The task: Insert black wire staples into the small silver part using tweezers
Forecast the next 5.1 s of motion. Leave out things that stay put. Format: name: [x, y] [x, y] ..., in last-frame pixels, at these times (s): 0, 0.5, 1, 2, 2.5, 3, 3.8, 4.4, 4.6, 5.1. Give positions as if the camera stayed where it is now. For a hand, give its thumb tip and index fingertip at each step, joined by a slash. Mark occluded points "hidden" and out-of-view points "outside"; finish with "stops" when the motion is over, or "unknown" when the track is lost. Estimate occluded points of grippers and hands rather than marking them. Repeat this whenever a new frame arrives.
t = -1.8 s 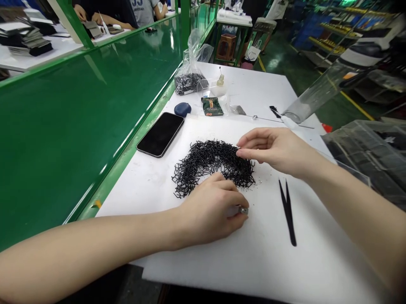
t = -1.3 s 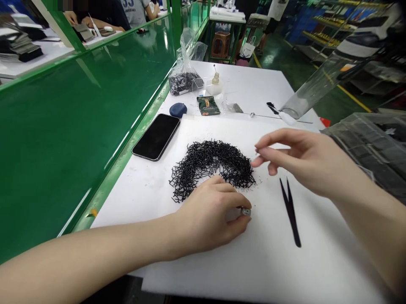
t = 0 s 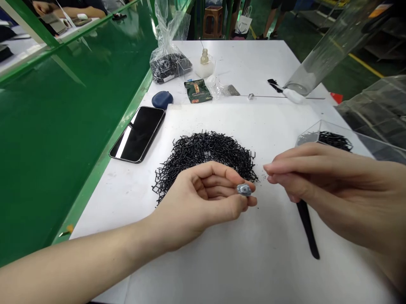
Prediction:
small silver metal part: [244, 190] [245, 190] [245, 187] [244, 184] [246, 184] [246, 186] [246, 188] [248, 193] [249, 197] [250, 199]
black wire staple: [266, 173] [266, 182] [263, 180] [267, 188] [270, 187] [266, 190] [261, 191] [264, 196] [265, 199] [266, 201]
left hand: [256, 204]/[239, 188] [256, 202]/[240, 187] [262, 219]/[242, 183] [272, 202]/[249, 177] [267, 196]/[251, 176] [267, 198]/[251, 179] [268, 207]/[249, 183] [270, 215]/[250, 188] [273, 221]/[252, 191] [283, 222]/[258, 195]
right hand: [271, 174]/[266, 175] [265, 181]/[269, 183] [267, 179]/[264, 182] [272, 187]/[266, 196] [267, 186]/[289, 158] [263, 189]/[301, 166] [263, 195]/[294, 178] [269, 198]/[296, 192] [268, 200]/[297, 194] [264, 201]/[299, 197]

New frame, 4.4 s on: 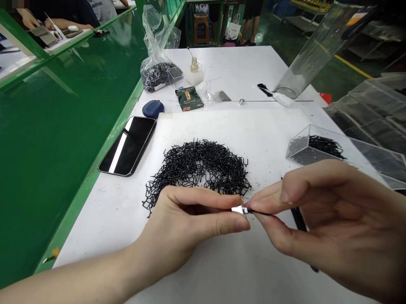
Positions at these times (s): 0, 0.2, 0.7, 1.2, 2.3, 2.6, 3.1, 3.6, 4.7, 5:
small silver metal part: [240, 210] [241, 214] [242, 217] [242, 214] [236, 211] [239, 221] [243, 236] stops
black wire staple: [257, 212] [258, 215] [259, 218] [261, 214] [270, 199] [275, 193] [273, 193] [278, 195] [279, 192] [248, 206]
left hand: [263, 234]/[242, 205] [267, 241]/[243, 208] [276, 243]/[249, 213] [269, 245]/[248, 213] [246, 216]/[254, 214] [241, 239]/[250, 247] [249, 242]/[272, 200] [240, 246]/[289, 198] [233, 214]/[267, 184] [247, 218]/[259, 197]
right hand: [263, 212]/[288, 211] [263, 214]/[289, 213] [258, 215]/[291, 216] [259, 212]/[289, 209] [261, 202]/[306, 185] [260, 197]/[307, 180] [261, 195]/[308, 185] [263, 196]/[310, 190] [262, 196]/[317, 183] [247, 197]/[276, 195]

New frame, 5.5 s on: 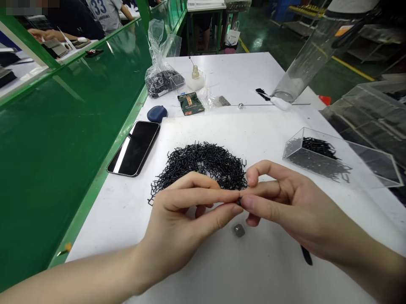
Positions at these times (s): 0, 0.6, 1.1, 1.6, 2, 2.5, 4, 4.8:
small silver metal part: [239, 230] [239, 230] [239, 230] [238, 228] [231, 202] [234, 199] [239, 201] [240, 203]
black wire staple: [239, 201] [238, 196] [239, 194] [260, 183] [252, 190] [258, 193] [252, 204] [254, 207]
left hand: [239, 206]/[247, 196] [237, 204]/[244, 199] [238, 202]/[240, 192] [237, 228]/[243, 228] [241, 219]/[248, 199] [248, 213]/[238, 192] [259, 211]/[237, 196] [259, 213]/[237, 199]
right hand: [233, 212]/[250, 190] [235, 201]/[249, 197] [231, 219]/[247, 201] [257, 184]/[269, 185] [254, 193]/[263, 199] [250, 195]/[268, 195] [260, 200]/[269, 203] [262, 202]/[281, 212]

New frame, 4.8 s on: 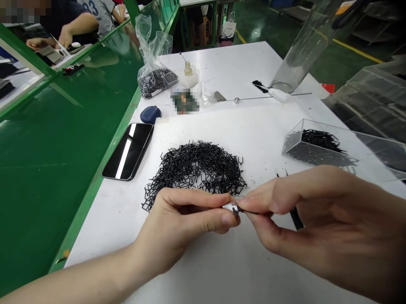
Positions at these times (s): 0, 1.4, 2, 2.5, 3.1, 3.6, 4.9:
small silver metal part: [231, 209] [227, 203] [228, 210] [231, 220] [235, 231] stops
black wire staple: [247, 211] [246, 204] [256, 184] [257, 187] [253, 185] [255, 183] [231, 209]
left hand: [251, 220]/[229, 203] [251, 221]/[228, 200] [243, 218]/[244, 213] [244, 237]/[249, 244] [239, 248]/[261, 192] [230, 237]/[277, 195] [238, 215]/[238, 207]
right hand: [258, 205]/[276, 217] [249, 204]/[266, 210] [252, 188]/[282, 180] [250, 189]/[282, 180] [244, 188]/[275, 184] [244, 187]/[278, 182] [223, 225]/[237, 215]

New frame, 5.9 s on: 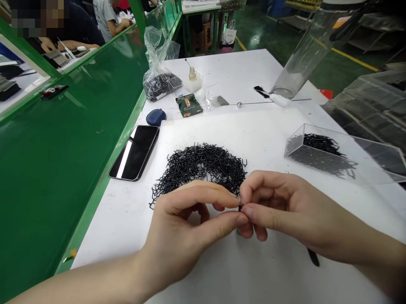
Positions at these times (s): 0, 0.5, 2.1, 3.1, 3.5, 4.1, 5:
black tweezers: [313, 257] [313, 257] [313, 257] [350, 181] [309, 145] [295, 162] [291, 168]
left hand: [260, 222]/[243, 210] [259, 221]/[246, 220] unknown
right hand: [233, 228]/[244, 213] [240, 240]/[249, 219] [292, 191]/[303, 185] [295, 170]/[290, 163] [309, 156]/[283, 168] [253, 189]/[253, 184] [251, 189]/[252, 186]

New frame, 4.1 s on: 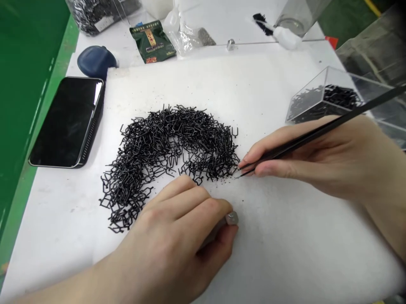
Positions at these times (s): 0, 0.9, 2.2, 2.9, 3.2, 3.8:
small silver metal part: [232, 218] [232, 219] [223, 209] stops
black tweezers: [320, 132] [310, 141] [324, 141] [316, 149] [326, 140] [302, 177]
left hand: [225, 210]/[228, 227] [231, 214]/[229, 228] [217, 209]/[223, 216] [215, 210]/[221, 218] [214, 208]/[219, 220] [221, 209]/[217, 220]
right hand: [244, 173]/[245, 167] [241, 171]/[243, 169] [245, 165]/[252, 174] [241, 173]/[244, 177] [241, 170]/[248, 172] [238, 213]/[240, 213]

